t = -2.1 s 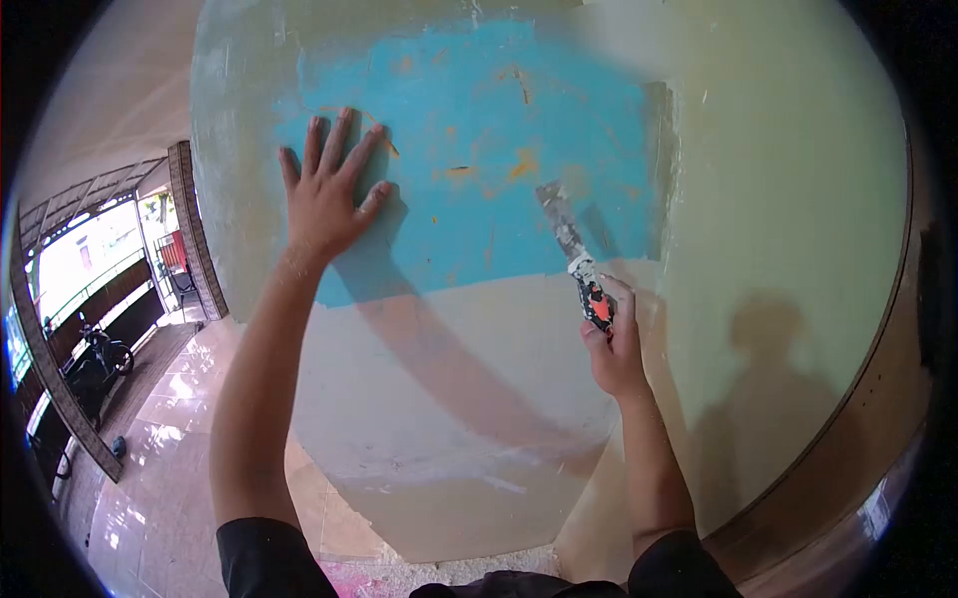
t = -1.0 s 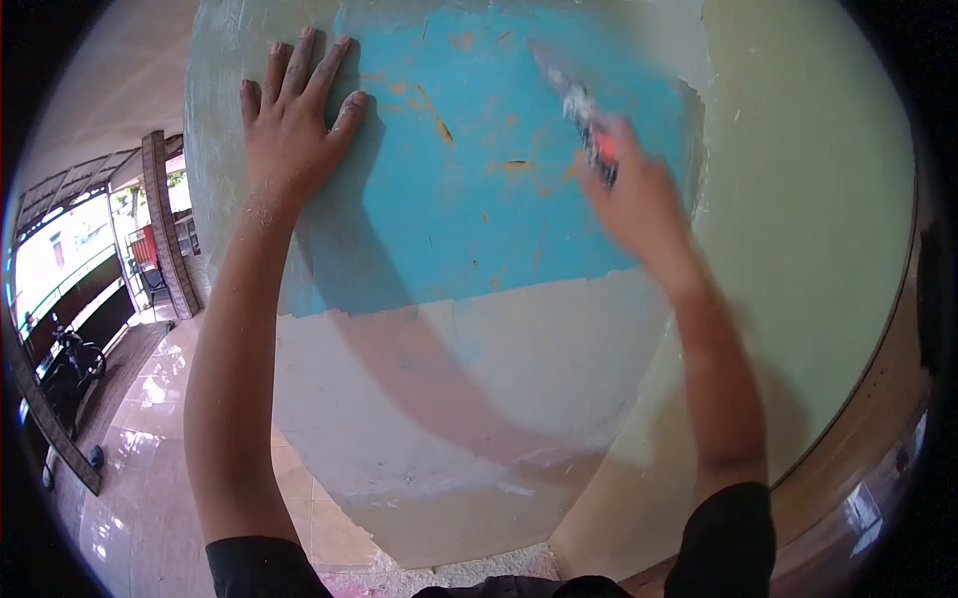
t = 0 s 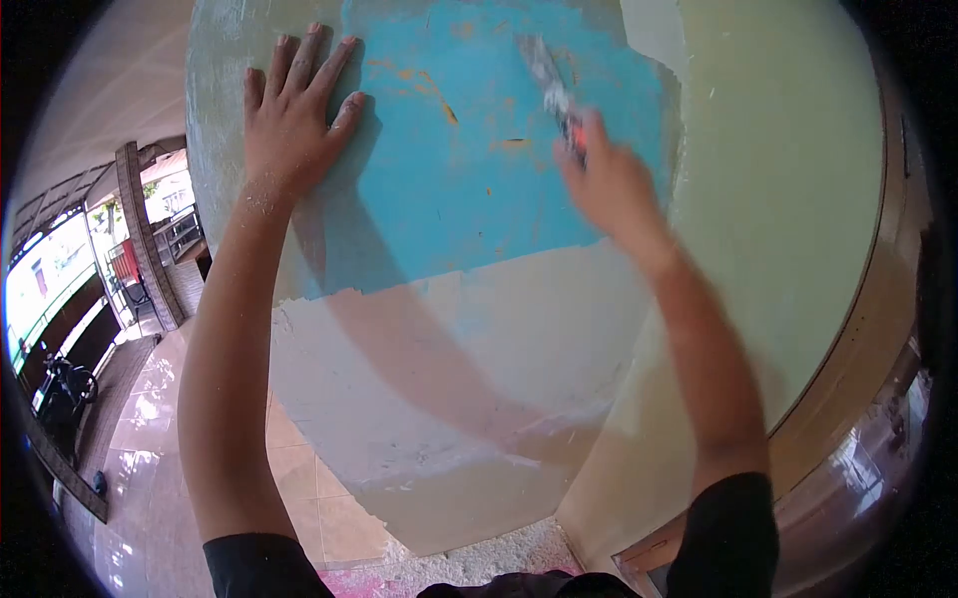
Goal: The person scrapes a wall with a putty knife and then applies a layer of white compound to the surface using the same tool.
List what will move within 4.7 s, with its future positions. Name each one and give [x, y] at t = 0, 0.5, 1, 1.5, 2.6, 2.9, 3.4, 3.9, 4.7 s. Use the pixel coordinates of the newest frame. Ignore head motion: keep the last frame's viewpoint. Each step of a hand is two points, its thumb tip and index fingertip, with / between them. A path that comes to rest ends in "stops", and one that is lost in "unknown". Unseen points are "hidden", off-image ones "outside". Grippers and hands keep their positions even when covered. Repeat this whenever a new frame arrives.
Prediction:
putty knife with black and orange handle: [555, 99] [588, 66] [570, 155] [493, 77] [596, 123] outside [493, 12] [455, 91] [541, 88]
right hand: [558, 149]/[581, 123] [588, 97]/[606, 82] [569, 208]/[587, 181] [504, 125]/[521, 91] [608, 167]/[614, 141] [549, 7]/outside [511, 59]/[517, 32] [479, 146]/[483, 116] [579, 130]/[568, 120]

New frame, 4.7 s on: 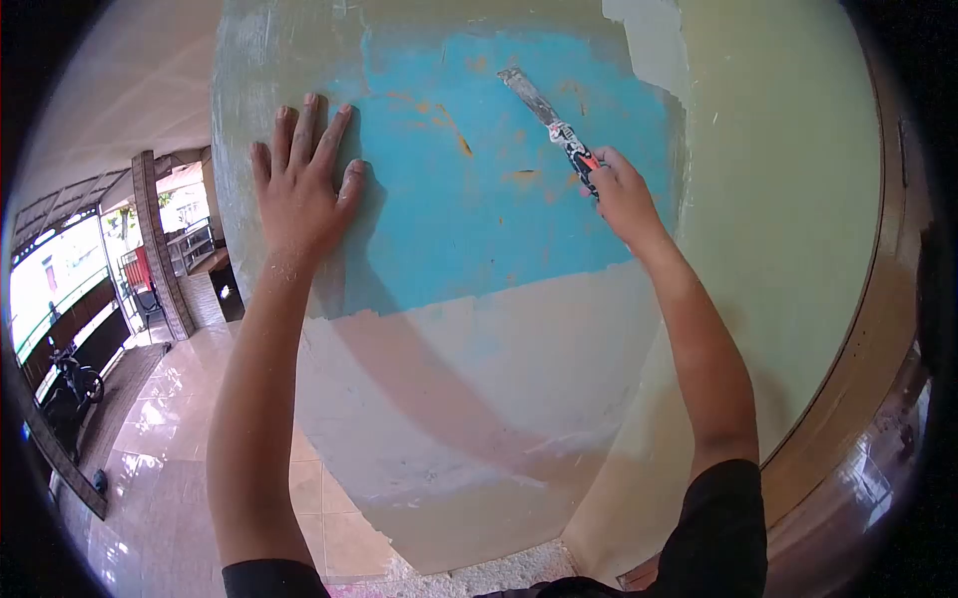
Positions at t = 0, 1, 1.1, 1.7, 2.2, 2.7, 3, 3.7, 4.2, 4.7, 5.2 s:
putty knife with black and orange handle: [558, 132] [539, 59] [515, 131] [553, 63] [614, 105] [665, 284] [665, 299] [695, 192] [694, 191] [655, 293] [664, 261]
left hand: [350, 162]/[344, 108] [343, 167]/[337, 112] [344, 169]/[339, 112] [345, 169]/[336, 115] [348, 169]/[340, 115] [509, 178]/[503, 121] unknown
right hand: [593, 173]/[582, 162] [546, 103]/[561, 72] [523, 173]/[538, 142] [556, 109]/[576, 85] [612, 148]/[629, 127] [656, 317]/[676, 297] [655, 334]/[672, 311] [688, 220]/[697, 209] [688, 224]/[695, 209] [660, 320]/[651, 317] [668, 270]/[646, 284]

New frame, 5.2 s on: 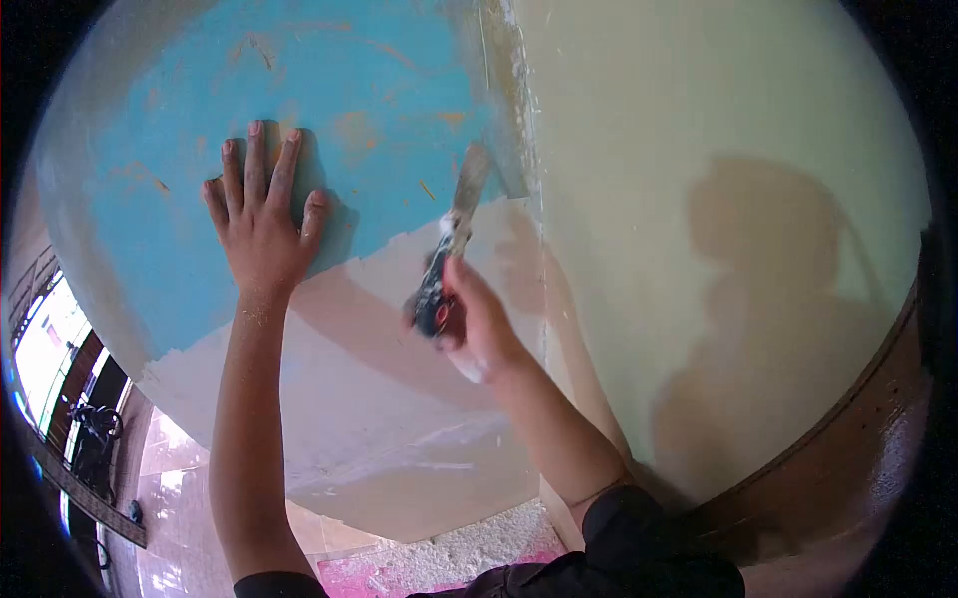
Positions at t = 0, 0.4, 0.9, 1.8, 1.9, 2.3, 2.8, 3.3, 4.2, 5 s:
putty knife with black and orange handle: [454, 232] [484, 190] [464, 176] [507, 212] [513, 180] [510, 177] [502, 161] [503, 202] [547, 89] [533, 79]
right hand: [456, 248]/[428, 274] [485, 203]/[451, 217] [472, 189]/[435, 211] [517, 234]/[490, 254] [524, 199]/[491, 224] [516, 197]/[492, 226] [513, 171]/[489, 207] [505, 223]/[493, 257] [500, 140]/[513, 135] [501, 129]/[523, 132]

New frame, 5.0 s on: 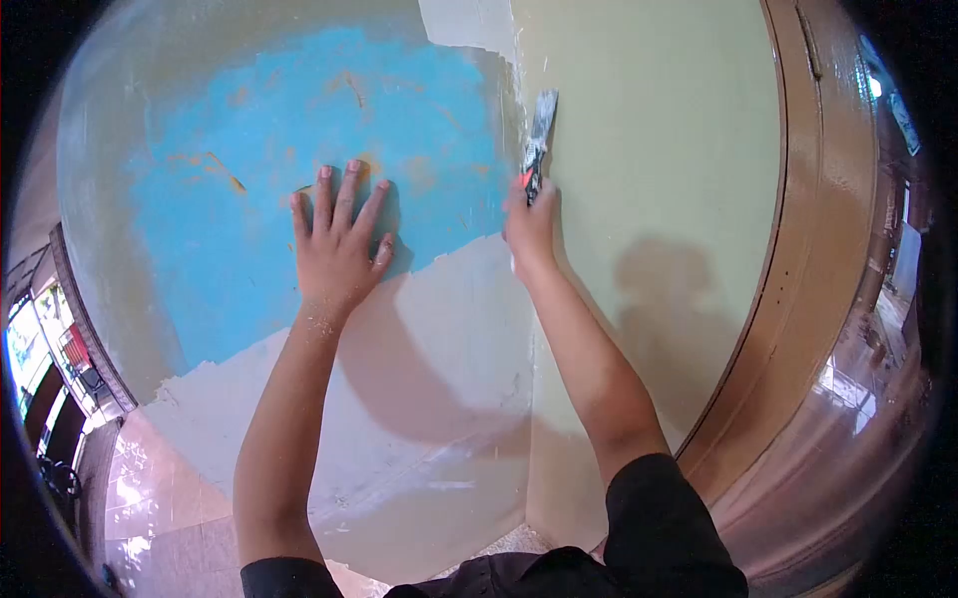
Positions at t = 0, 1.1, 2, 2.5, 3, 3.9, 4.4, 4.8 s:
putty knife with black and orange handle: [536, 147] [451, 99] [479, 101] [485, 102] [487, 103] [486, 100] [457, 93] [420, 148]
left hand: [382, 237]/[382, 181] [320, 144]/[320, 91] [320, 140]/[321, 88] unknown
right hand: [516, 178]/[526, 181] [446, 148]/[465, 121] [477, 145]/[497, 122] [485, 141]/[502, 121] [486, 137]/[502, 116] [483, 134]/[500, 107] [455, 141]/[471, 107] [420, 200]/[432, 159]

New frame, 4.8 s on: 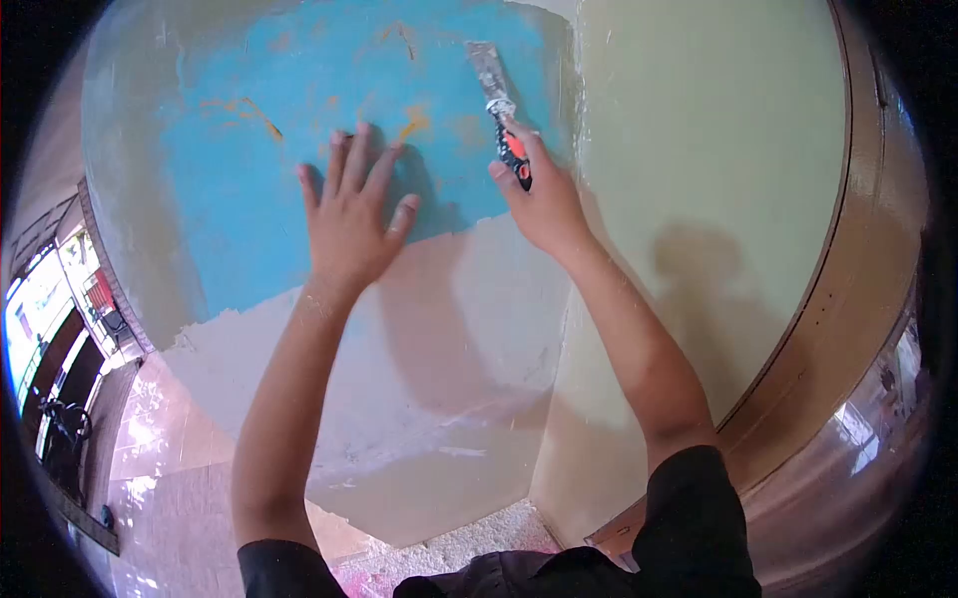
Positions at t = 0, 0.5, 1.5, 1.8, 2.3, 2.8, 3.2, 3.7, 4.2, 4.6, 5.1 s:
putty knife with black and orange handle: [500, 111] [445, 273] [235, 406] [219, 400] [217, 388] [209, 386] [208, 382] [204, 368] [218, 369] [199, 374] [178, 405]
left hand: [403, 199]/[395, 140] [458, 301]/[462, 306] [261, 429]/[229, 416] [241, 422]/[215, 404] [238, 425]/[214, 390] [229, 419]/[207, 386] [230, 414]/[205, 380] [228, 405]/[201, 366] [242, 406]/[215, 366] [223, 411]/[198, 376] [195, 424]/[168, 408]
right hand: [496, 167]/[511, 123] [467, 336]/[461, 283] [300, 172]/[283, 132] [301, 176]/[286, 132] [301, 174]/[285, 132] [301, 172]/[290, 130] [303, 169]/[289, 129] [302, 168]/[292, 126] [303, 172]/[294, 130] stops

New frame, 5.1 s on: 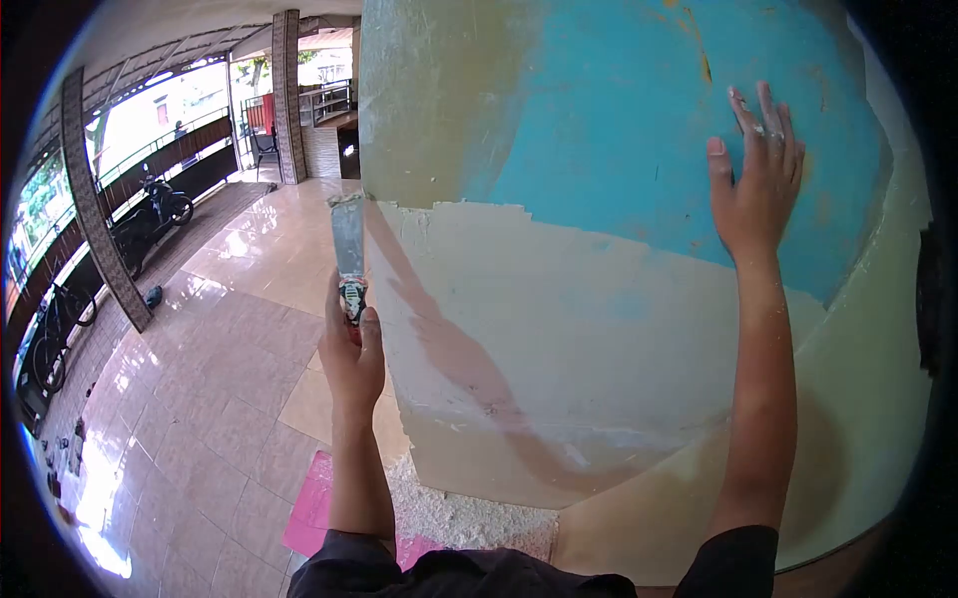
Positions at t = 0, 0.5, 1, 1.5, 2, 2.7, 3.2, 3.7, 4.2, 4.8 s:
putty knife with black and orange handle: [352, 275] [360, 276] [355, 262] [354, 213] [377, 204] [461, 209] [351, 186] [341, 203] [434, 205] [527, 214]
left hand: [363, 309]/[333, 271] [373, 311]/[344, 268] [349, 293]/[335, 254] [329, 236]/[342, 189] [349, 224]/[368, 176] [420, 230]/[452, 177] [318, 211]/[339, 161] [307, 225]/[328, 175] [394, 229]/[421, 174] [482, 236]/[519, 181]
right hand: [712, 139]/[728, 93] [710, 131]/[727, 85] [712, 134]/[728, 88] [713, 138]/[729, 92] [712, 137]/[725, 89] [712, 140]/[727, 93] [716, 140]/[731, 95] [715, 135]/[729, 89] [714, 136]/[729, 91] [742, 140]/[770, 97]

